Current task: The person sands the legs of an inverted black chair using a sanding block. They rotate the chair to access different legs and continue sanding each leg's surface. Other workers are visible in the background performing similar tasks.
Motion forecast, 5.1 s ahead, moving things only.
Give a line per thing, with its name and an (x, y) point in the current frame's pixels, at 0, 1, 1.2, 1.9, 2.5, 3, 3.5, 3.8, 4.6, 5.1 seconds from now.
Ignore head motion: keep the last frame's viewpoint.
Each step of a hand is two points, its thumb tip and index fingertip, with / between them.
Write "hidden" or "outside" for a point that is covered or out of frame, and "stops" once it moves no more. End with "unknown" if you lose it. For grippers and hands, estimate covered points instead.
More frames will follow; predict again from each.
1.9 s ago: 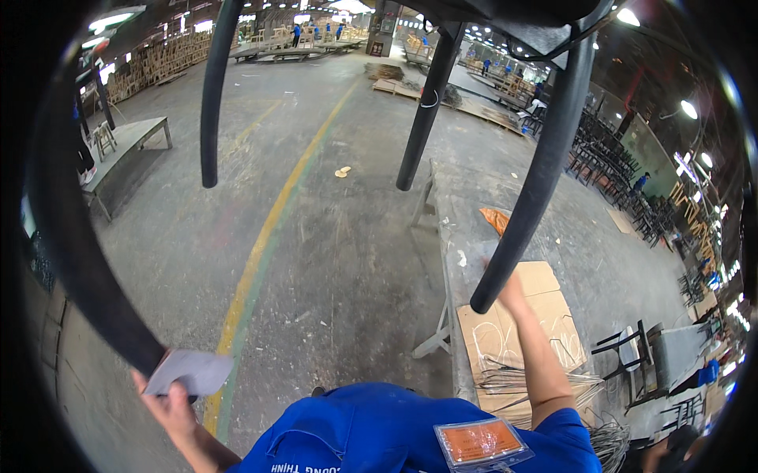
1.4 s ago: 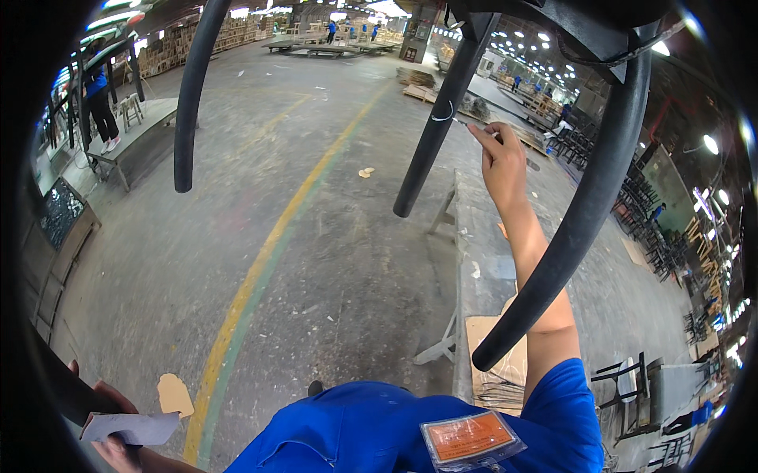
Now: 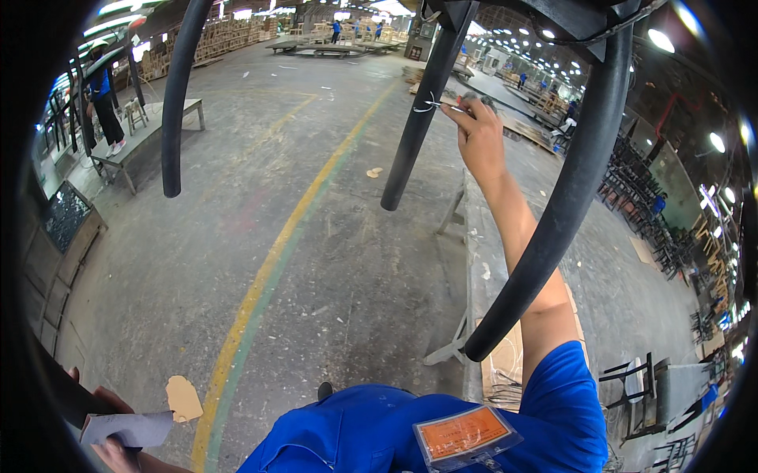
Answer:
black wooden chair: (497, 14) (487, 3) outside outside outside outside (138, 238) (422, 4) outside outside
gray sandpaper pad: (128, 429) (120, 419) (119, 416) (117, 403) (115, 393) (113, 377) (183, 294) (237, 271) (246, 275) (321, 220)
thin metal scraper blade: (448, 106) (433, 103) (425, 109) (420, 97) (407, 91) (389, 151) (350, 357) (366, 462) hidden hidden
left hand: (101, 431)/(70, 377) (93, 420)/(70, 370) (100, 420)/(77, 371) (98, 415)/(79, 368) (98, 405)/(76, 359) (98, 384)/(77, 344) (179, 305)/(143, 268) (235, 279)/(199, 248) (245, 282)/(215, 250) (214, 276)/(195, 254)
right hand: (463, 127)/(445, 110) (452, 119)/(434, 106) (447, 122)/(430, 111) (438, 113)/(420, 102) (429, 105)/(411, 93) (396, 159)/(390, 155) (381, 337)/(385, 326) (381, 468)/(373, 460) (259, 303)/(258, 250) (327, 235)/(322, 225)

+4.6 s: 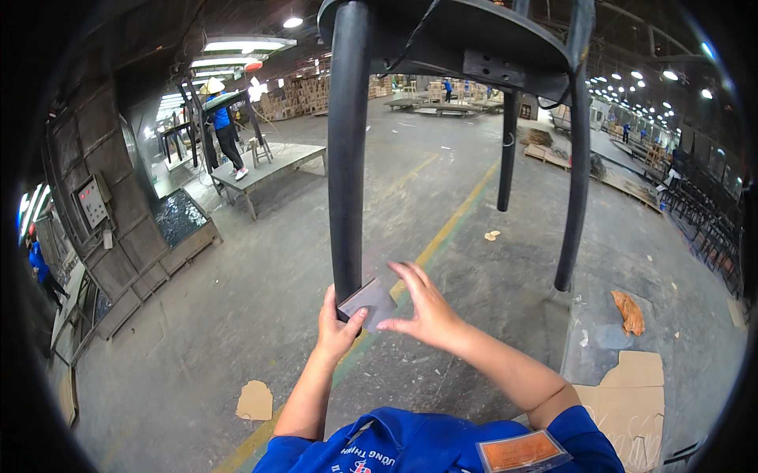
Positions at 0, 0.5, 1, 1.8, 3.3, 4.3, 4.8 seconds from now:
black wooden chair: (456, 47) (450, 53) (422, 46) (453, 62) (427, 63) (407, 64) (404, 58)
gray sandpaper pad: (370, 305) (440, 272) (506, 167) (498, 176) (474, 153) (461, 165) (464, 132)
left hand: (368, 310)/(345, 280) (339, 301)/(324, 280) (279, 284)/(270, 266) (273, 285)/(261, 271) (270, 289)/(258, 274) (271, 289)/(259, 274) (282, 289)/(271, 273)
right hand: (378, 327)/(386, 286) (443, 285)/(440, 276) (530, 185)/(506, 165) (509, 175)/(484, 167) (486, 157)/(463, 152) (473, 159)/(450, 160) (476, 149)/(455, 138)

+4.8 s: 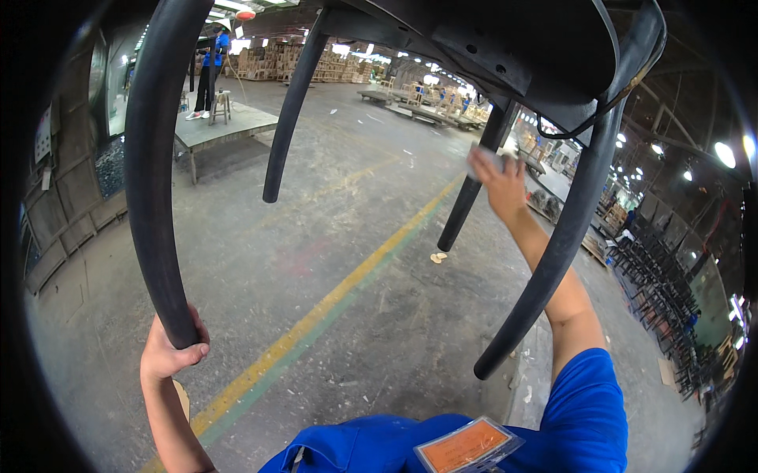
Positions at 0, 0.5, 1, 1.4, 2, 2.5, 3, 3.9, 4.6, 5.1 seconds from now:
black wooden chair: (474, 47) (477, 47) (477, 53) (444, 41) (417, 39) (396, 35) (450, 63) (421, 47) (439, 53) (453, 57)
gray sandpaper pad: (483, 164) (490, 197) (493, 212) (511, 149) (497, 149) (459, 280) (402, 324) (482, 321) (494, 318) (475, 318)
left hand: (207, 352)/(191, 319) (225, 370)/(208, 340) (225, 389)/(202, 353) (215, 380)/(191, 344) (203, 376)/(180, 341) (259, 338)/(248, 321) (360, 345)/(353, 328) (221, 258)/(208, 244) (277, 317)/(271, 306) (372, 323)/(364, 310)
right hand: (490, 189)/(471, 168) (488, 203)/(478, 180) (493, 236)/(494, 207) (482, 155)/(513, 141) (471, 161)/(504, 138) (450, 291)/(460, 272) (395, 341)/(401, 312) (470, 329)/(456, 313) (478, 322)/(494, 314) (470, 320)/(474, 312)

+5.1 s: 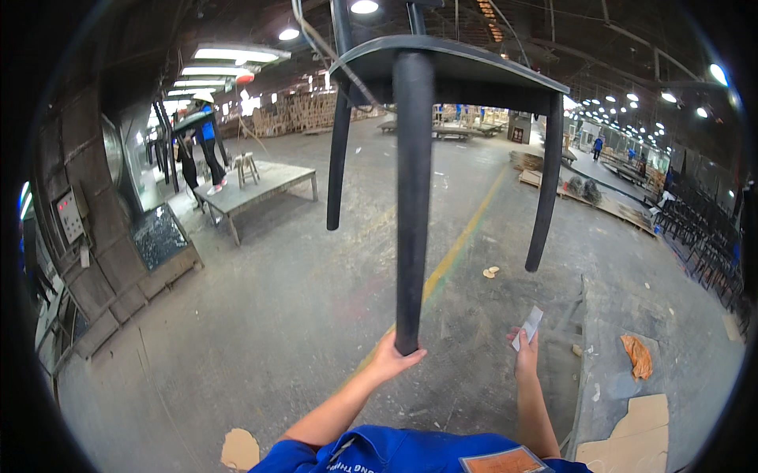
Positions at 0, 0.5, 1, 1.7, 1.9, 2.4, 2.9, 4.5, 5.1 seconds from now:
black wooden chair: (438, 77) (415, 82) (376, 87) (380, 90) (385, 89) (409, 85) (379, 92) (367, 94) (336, 91)
gray sandpaper pad: (528, 328) (516, 323) (471, 287) (497, 275) (500, 288) (512, 307) (510, 318) (321, 98) (327, 104)
left hand: (424, 353)/(414, 342) (482, 327)/(472, 311) (412, 294)/(404, 270) (309, 300)/(308, 283) (336, 307)/(338, 291) (399, 305)/(397, 293) (413, 290)/(409, 280) (366, 290)/(361, 281) (375, 277)/(370, 270)
right hand: (523, 330)/(527, 322) (511, 330)/(514, 320) (458, 299)/(476, 276) (484, 279)/(501, 264) (489, 292)/(504, 277) (506, 313)/(516, 299) (506, 323)/(511, 311) (319, 125)/(331, 92) (329, 122)/(337, 92)

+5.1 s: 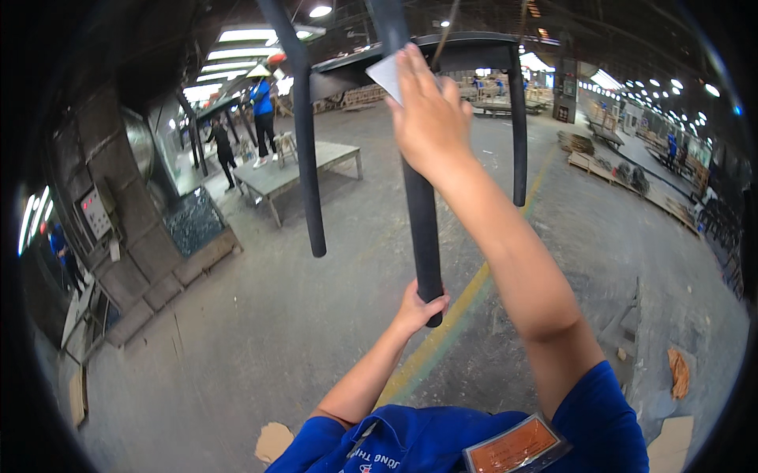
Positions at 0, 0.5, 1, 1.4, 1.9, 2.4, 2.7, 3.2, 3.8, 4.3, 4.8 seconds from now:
black wooden chair: (397, 59) (362, 74) (368, 69) (379, 66) (401, 123) (491, 170) stops
gray sandpaper pad: (391, 74) (414, 116) (476, 244) (480, 321) (487, 461) outside outside outside hidden hidden hidden
left hand: (448, 298)/(441, 287) (461, 289)/(449, 270) (471, 325)/(476, 304) (443, 287)/(451, 246) (449, 285)/(447, 267) (478, 270)/(477, 267) (511, 294)/(509, 293) (588, 455)/(587, 455) unknown
right hand: (395, 101)/(405, 59) (405, 146)/(424, 100) (443, 257)/(459, 224) (452, 328)/(470, 303) (474, 467)/(493, 455) outside outside outside unknown

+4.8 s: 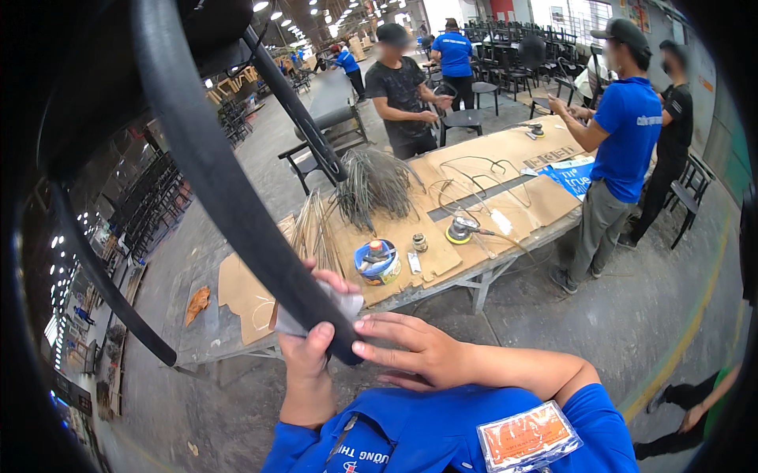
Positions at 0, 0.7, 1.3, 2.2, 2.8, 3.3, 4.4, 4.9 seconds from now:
gray sandpaper pad: (332, 307) (329, 317) (326, 326) (309, 313) (342, 318) (386, 323) (261, 297) (255, 298)
black wooden chair: (142, 59) (143, 143) (214, 142) (166, 110) (74, 315) (92, 437) (255, 256) (245, 273)
left hand: (331, 327)/(308, 261) (319, 373)/(270, 336) (387, 303)/(322, 267) (340, 293)/(317, 270) (411, 349)/(310, 312) (463, 356)/(337, 294) (303, 276)/(274, 257) (293, 274)/(264, 260)
right hand: (383, 377)/(356, 346) (336, 141)/(342, 123) (324, 145)/(327, 132) (289, 161)/(290, 155) (286, 187)/(281, 176) (288, 198)/(272, 180) (464, 321)/(448, 331) (468, 321)/(451, 325)

